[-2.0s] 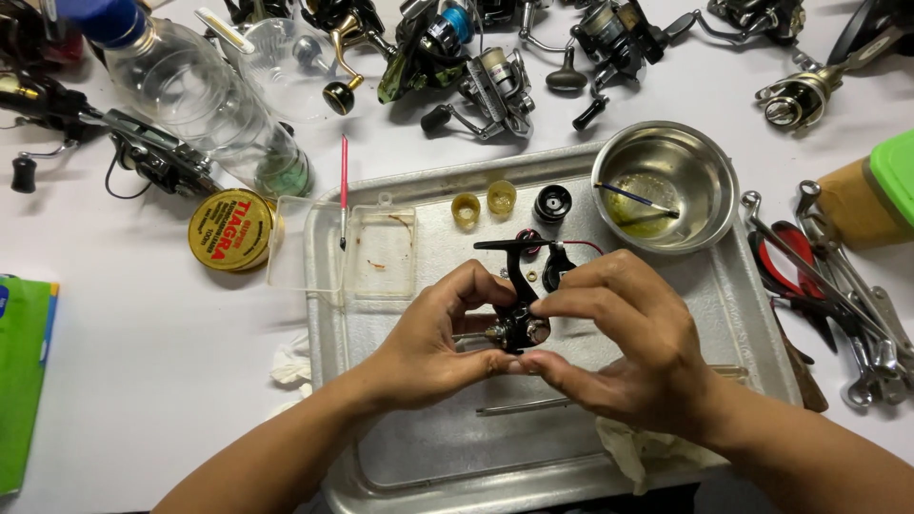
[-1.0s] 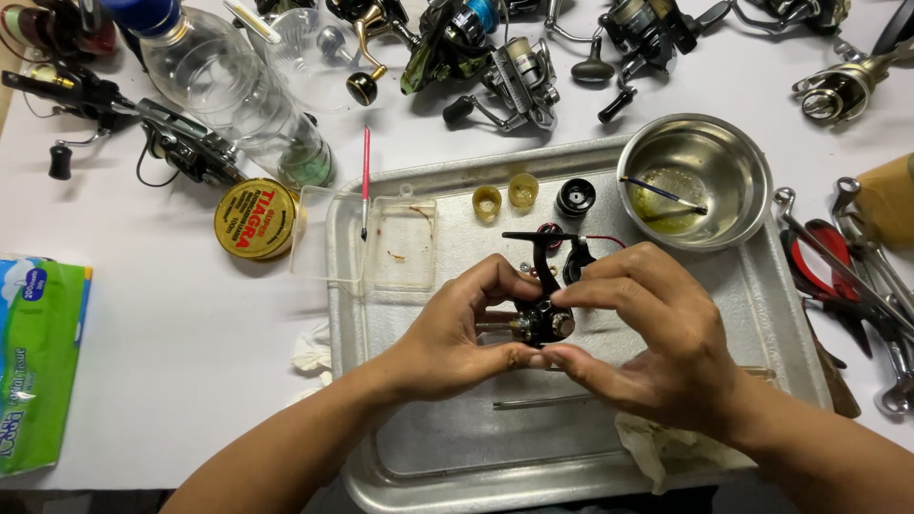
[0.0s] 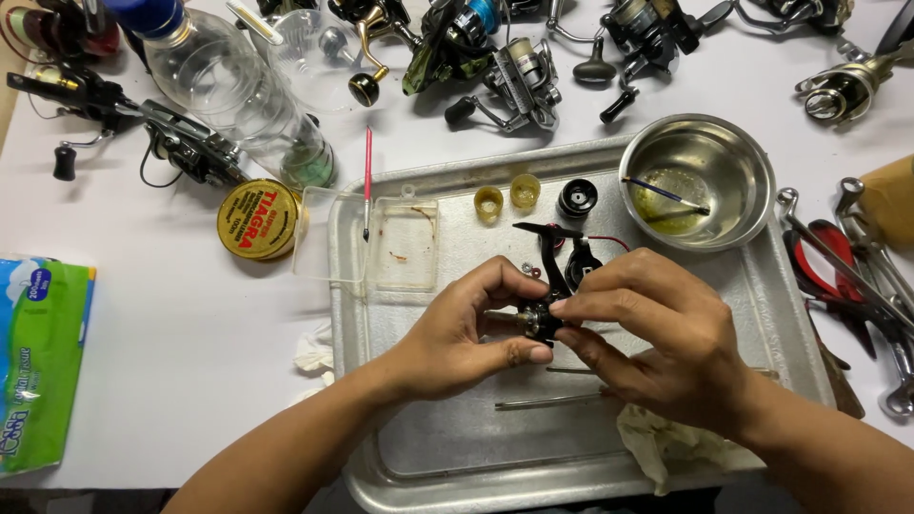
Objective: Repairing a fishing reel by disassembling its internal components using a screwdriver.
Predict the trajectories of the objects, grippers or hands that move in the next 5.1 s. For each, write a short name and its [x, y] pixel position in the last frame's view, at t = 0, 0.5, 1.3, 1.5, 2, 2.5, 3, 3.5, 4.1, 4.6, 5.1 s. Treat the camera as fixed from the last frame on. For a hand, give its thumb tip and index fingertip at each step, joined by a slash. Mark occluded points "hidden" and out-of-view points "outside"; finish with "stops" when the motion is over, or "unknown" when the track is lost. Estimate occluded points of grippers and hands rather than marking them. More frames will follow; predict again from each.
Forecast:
left hand: [544, 357]/[540, 300] [546, 354]/[545, 302] [546, 354]/[543, 303] [546, 353]/[545, 302] [545, 350]/[542, 299] [546, 342]/[534, 294] [548, 341]/[536, 293] [544, 339]/[533, 294] [542, 330]/[532, 295] [542, 328]/[522, 303] [543, 328]/[520, 305]
right hand: [560, 328]/[558, 308] [571, 335]/[559, 313] [559, 340]/[569, 305] [571, 333]/[566, 322] [558, 340]/[565, 308] [568, 322]/[573, 306] [565, 320]/[569, 301] [567, 321]/[566, 313] [567, 313]/[568, 303] [565, 315]/[567, 299] [560, 326]/[564, 286]

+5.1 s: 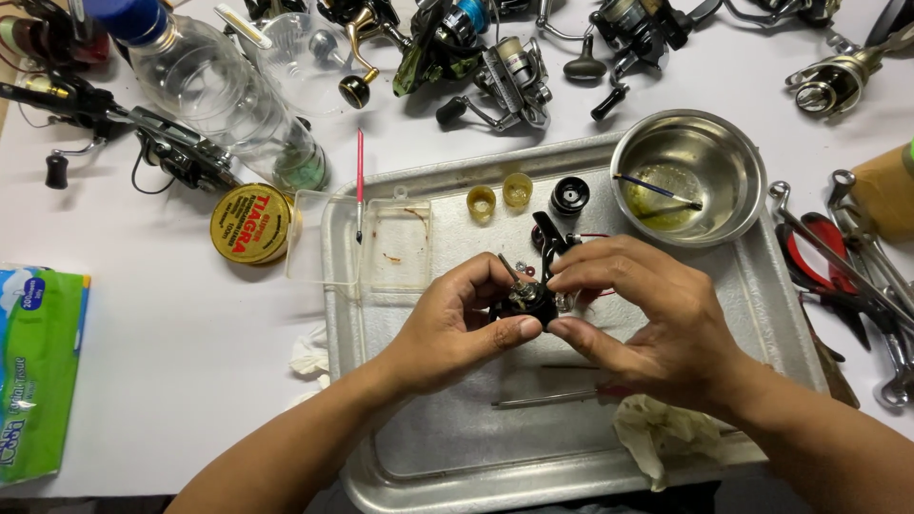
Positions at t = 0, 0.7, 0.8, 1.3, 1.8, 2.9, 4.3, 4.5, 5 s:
black fishing reel body: [531, 300] [529, 300] [530, 300] [530, 301] [530, 303] [534, 308] [498, 267] [497, 263] [503, 281]
left hand: [535, 327]/[512, 304] [536, 329]/[516, 302] [536, 328]/[516, 302] [536, 327]/[516, 300] [537, 329]/[517, 302] [522, 330]/[531, 294] [478, 283]/[488, 252] [475, 275]/[482, 249] [477, 283]/[519, 260]
right hand: [551, 324]/[553, 285] [549, 325]/[556, 281] [558, 314]/[551, 296] [556, 312]/[554, 295] [552, 313]/[553, 291] [594, 305]/[606, 288] [534, 316]/[556, 306] [522, 311]/[550, 307] [599, 281]/[598, 230]

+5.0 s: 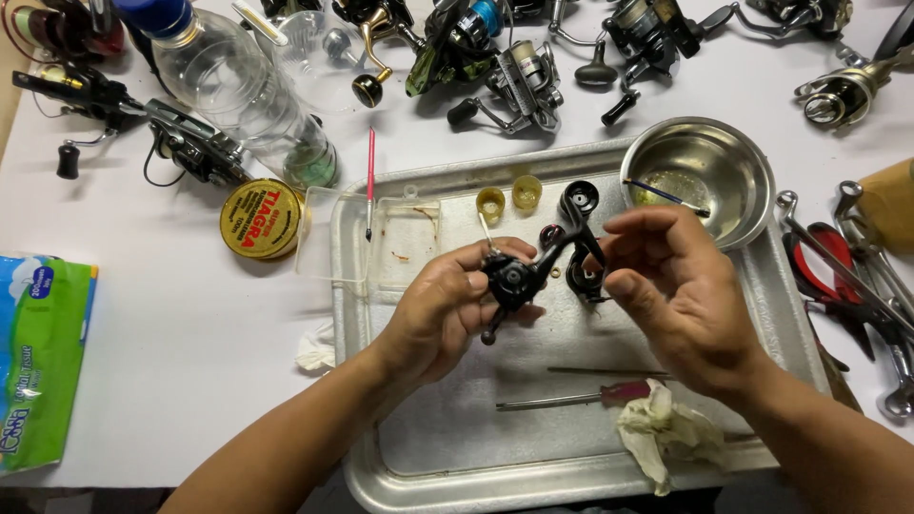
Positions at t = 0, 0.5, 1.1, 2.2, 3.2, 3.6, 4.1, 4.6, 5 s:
black fishing reel body: [514, 280] [557, 290] [514, 291] [486, 272] [447, 219] [440, 222] [457, 243] [430, 238] [450, 232]
reel crank handle with brown knob: [494, 326] [534, 301] [579, 274] [607, 258] [457, 335] [460, 350] stops
left hand: [489, 280]/[530, 259] [524, 298]/[545, 272] [522, 300]/[529, 273] [471, 253]/[489, 245] [423, 208]/[439, 198] [424, 211]/[439, 200] [448, 231]/[445, 225] [435, 217]/[442, 204] [420, 224]/[455, 201]
right hand: [610, 281]/[609, 232] [628, 322]/[648, 284] [576, 357]/[584, 324] [600, 271]/[601, 251] [464, 353]/[453, 330] [530, 307]/[523, 302] [568, 287]/[568, 269] [504, 284]/[513, 294] [546, 283]/[536, 270]

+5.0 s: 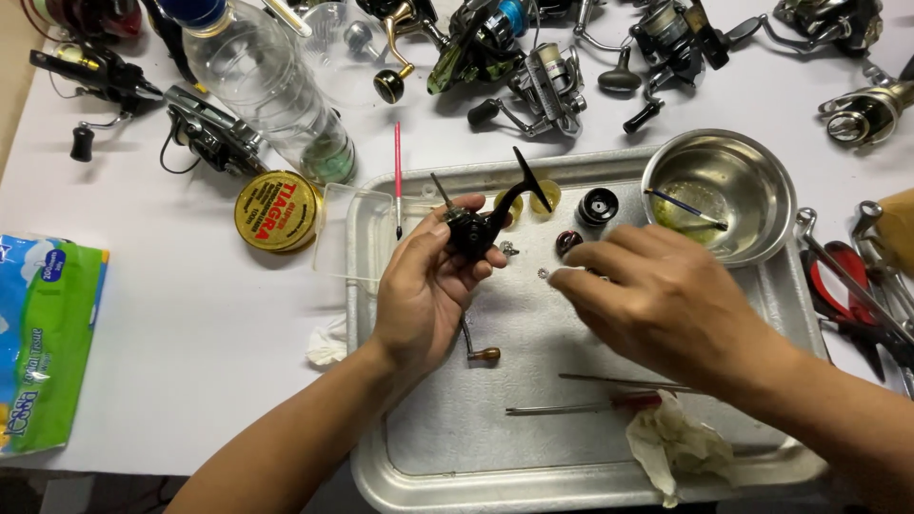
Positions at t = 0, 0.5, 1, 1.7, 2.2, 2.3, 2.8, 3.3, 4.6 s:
black fishing reel body: [473, 234] [513, 260] [510, 263] [514, 273] [506, 275] [513, 286] [517, 307] [522, 304] [477, 262]
long thin screwdriver with red and clear handle: [657, 384] [657, 384] [657, 384] [657, 384] [657, 384] [657, 384] [657, 384] [686, 393] [668, 318]
left hand: [444, 225]/[479, 203] [492, 251]/[518, 233] [484, 258]/[509, 243] [490, 266]/[517, 253] [484, 265]/[514, 253] [494, 277]/[527, 262] [494, 300]/[531, 285] [500, 306]/[542, 285] [446, 234]/[502, 260]
right hand: [568, 290]/[559, 278] [709, 264]/[699, 253] [709, 273]/[701, 267] [686, 320]/[686, 302] [661, 384]/[671, 373] [620, 409]/[643, 398] [641, 412]/[653, 389] [736, 404]/[734, 397] [745, 323]/[722, 305]

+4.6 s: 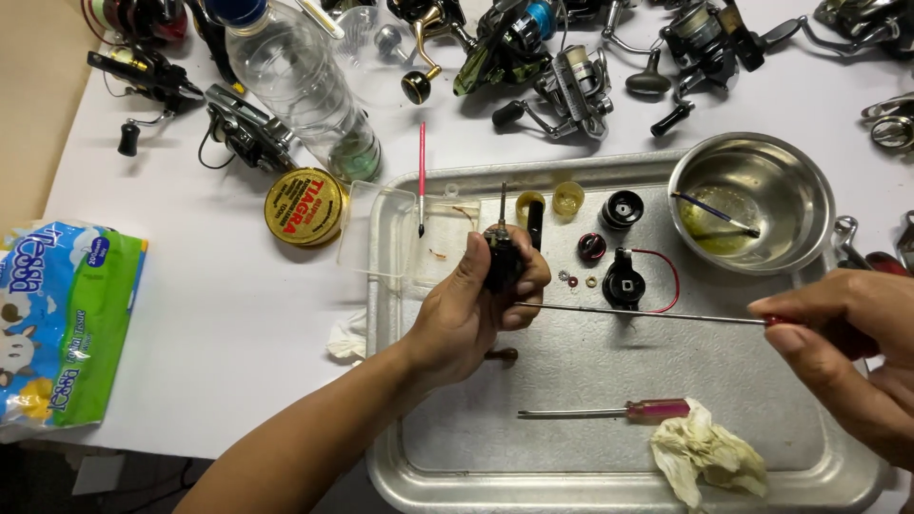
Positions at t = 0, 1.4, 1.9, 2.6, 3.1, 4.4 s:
black fishing reel body: [501, 261] [497, 258] [495, 253] [501, 255] [514, 260] [520, 262]
long thin screwdriver with red and clear handle: [700, 317] [676, 304] [670, 296] [674, 290] [672, 294] [669, 299]
left hand: [471, 232]/[526, 261] [482, 241]/[514, 256] [477, 233]/[505, 248] [486, 236]/[513, 257] [501, 243]/[525, 259] [529, 268]/[524, 251]
right hand: [779, 334]/[755, 315] [729, 311]/[711, 308] [704, 314]/[719, 299] [693, 309]/[701, 272] [682, 294]/[680, 285] [676, 295]/[678, 295]

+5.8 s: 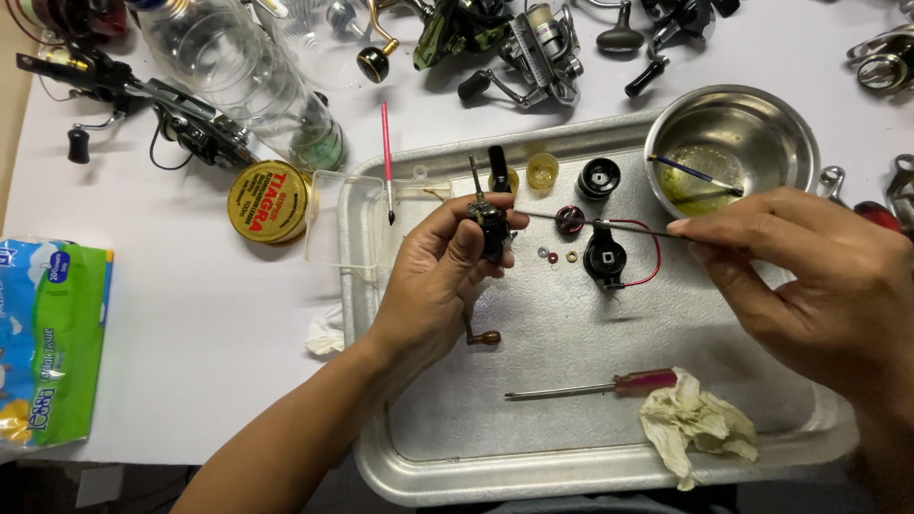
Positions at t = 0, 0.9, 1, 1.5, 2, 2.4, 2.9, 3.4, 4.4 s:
black fishing reel body: [490, 231] [493, 234] [490, 231] [505, 255] [486, 231] [493, 240] stops
long thin screwdriver with red and clear handle: [657, 234] [651, 256] [656, 255] [674, 275] [657, 259] [671, 241] [674, 235] stops
left hand: [473, 225]/[504, 203] [474, 228]/[515, 209] [470, 228]/[507, 207] [494, 262]/[522, 229] [473, 221]/[502, 213] [476, 230]/[503, 225] [482, 234]/[493, 237] [484, 233]/[501, 228] [478, 228]/[501, 219]
right hand: [704, 234]/[675, 227] [679, 256]/[664, 244] [685, 258]/[669, 244] [727, 274]/[702, 279] [691, 269]/[683, 255] [697, 237]/[722, 247] [694, 240]/[732, 231] [705, 243]/[718, 210] [709, 225]/[689, 204]

